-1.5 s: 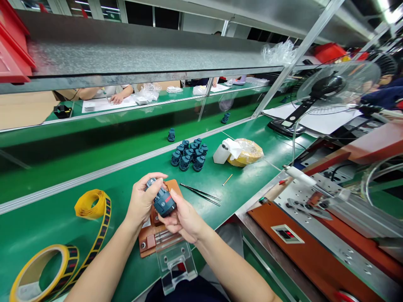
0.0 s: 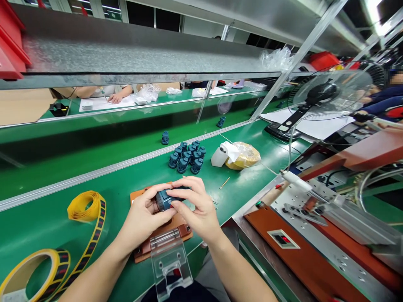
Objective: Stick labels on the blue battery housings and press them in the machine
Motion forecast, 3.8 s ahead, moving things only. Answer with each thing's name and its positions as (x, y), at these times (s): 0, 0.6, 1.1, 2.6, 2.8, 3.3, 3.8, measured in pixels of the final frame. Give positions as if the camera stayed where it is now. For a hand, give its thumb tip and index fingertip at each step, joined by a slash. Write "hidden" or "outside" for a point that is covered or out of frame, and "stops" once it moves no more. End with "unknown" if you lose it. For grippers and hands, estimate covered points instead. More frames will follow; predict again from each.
blue battery housing: (164, 200) (167, 199) (168, 201) (171, 200) (173, 199) (174, 199) (187, 197)
left hand: (177, 210)/(172, 187) (177, 211)/(176, 191) (178, 211)/(176, 192) (183, 209)/(176, 189) (182, 209)/(176, 189) (174, 192)/(174, 189) (184, 190)/(190, 189)
right hand: (173, 199)/(167, 193) (176, 202)/(175, 207) (176, 200)/(177, 204) (186, 187)/(173, 188) (177, 194)/(174, 187) (189, 182)/(177, 186) (204, 174)/(194, 186)

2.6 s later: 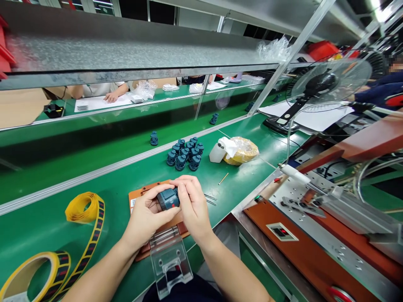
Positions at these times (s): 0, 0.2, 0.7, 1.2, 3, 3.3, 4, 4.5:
blue battery housing: (169, 199) (170, 198) (173, 198) (187, 195) outside outside outside outside
left hand: (180, 207)/(173, 187) (179, 208)/(173, 187) (171, 191)/(172, 187) (181, 188)/(187, 187) outside outside outside outside
right hand: (182, 185)/(169, 187) (174, 193)/(170, 186) (186, 180)/(175, 184) (201, 171)/(191, 183) outside outside unknown

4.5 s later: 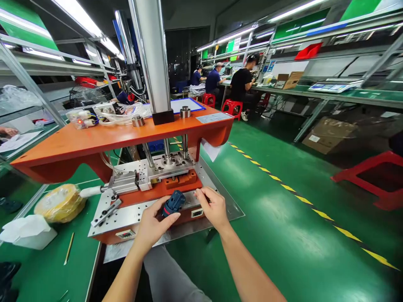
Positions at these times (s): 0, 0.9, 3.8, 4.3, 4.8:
right hand: (198, 191)/(196, 199) (182, 175)/(177, 170) unknown

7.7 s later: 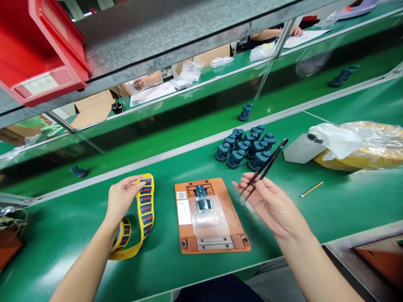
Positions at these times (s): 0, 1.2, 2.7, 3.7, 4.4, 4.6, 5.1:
clear hinged jig lid: (209, 218) (209, 218) (209, 218) (209, 218) (216, 243) (224, 281) (224, 278)
black tweezers: (264, 169) (212, 169) (223, 176) (220, 177) (252, 191) (266, 198) (266, 198)
black and red label: hidden (183, 193) (205, 205) stops
left hand: (145, 182)/(142, 178) (154, 181)/(147, 185) (206, 250)/(211, 232) (216, 249)/(214, 215) (208, 253)/(213, 250) (208, 297)/outside (203, 272)/(219, 264)
right hand: (255, 180)/(245, 176) (196, 179)/(202, 177) (212, 187)/(217, 186) (211, 188)/(214, 186) (257, 199)/(250, 192) (249, 205)/(239, 191) (213, 208)/(202, 205)

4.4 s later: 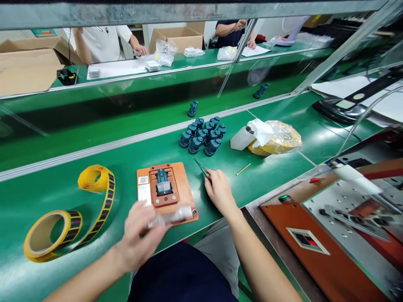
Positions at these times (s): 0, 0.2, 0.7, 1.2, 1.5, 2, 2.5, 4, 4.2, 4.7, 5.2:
blue battery housing: (163, 182) (163, 182) (163, 182) (163, 182) (162, 180) (178, 167) (179, 173) (178, 174) (182, 172) (178, 174) (183, 175)
clear hinged jig lid: (169, 216) (175, 246) stops
black tweezers: (205, 171) (214, 176) stops
black and red label: (164, 187) (164, 187) (164, 187) (163, 186) (163, 186) (183, 177) (183, 186) (185, 180) (192, 182) hidden hidden
left hand: (162, 226)/(164, 222) (160, 262)/(180, 260) (158, 244)/(171, 234) (157, 245)/(171, 235) (144, 193)/(147, 181) (171, 157)/(172, 146) (174, 164)/(176, 150) (178, 163)/(178, 151) (189, 178)/(178, 150) (188, 174)/(178, 158) (189, 177)/(181, 153)
right hand: (207, 177)/(203, 172) (201, 182)/(195, 171) (172, 188)/(163, 186) (170, 180)/(160, 177) (159, 197)/(168, 184) (182, 177)/(181, 174) (190, 170)/(187, 181) (173, 192)/(180, 165) (178, 190)/(187, 166) (178, 194)/(184, 175) (181, 192)/(189, 171)

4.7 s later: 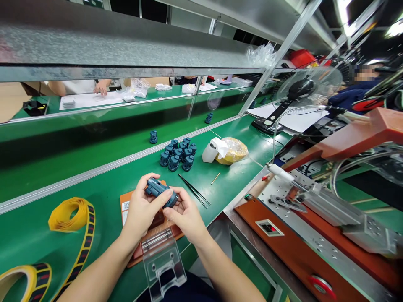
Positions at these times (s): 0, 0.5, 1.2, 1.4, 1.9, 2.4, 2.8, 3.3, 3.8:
left hand: (170, 190)/(160, 177) (171, 192)/(162, 172) (174, 193)/(159, 172) (164, 182)/(160, 172) (158, 179)/(160, 170) (171, 194)/(161, 170) (171, 194)/(160, 167) (168, 189)/(159, 175) (150, 176)/(156, 170)
right hand: (164, 209)/(167, 192) (166, 208)/(170, 188) (173, 204)/(169, 192) (164, 205)/(169, 189) (162, 206)/(171, 189) (170, 205)/(172, 187) (170, 203)/(173, 188) (168, 207)/(164, 192) (157, 204)/(166, 187)

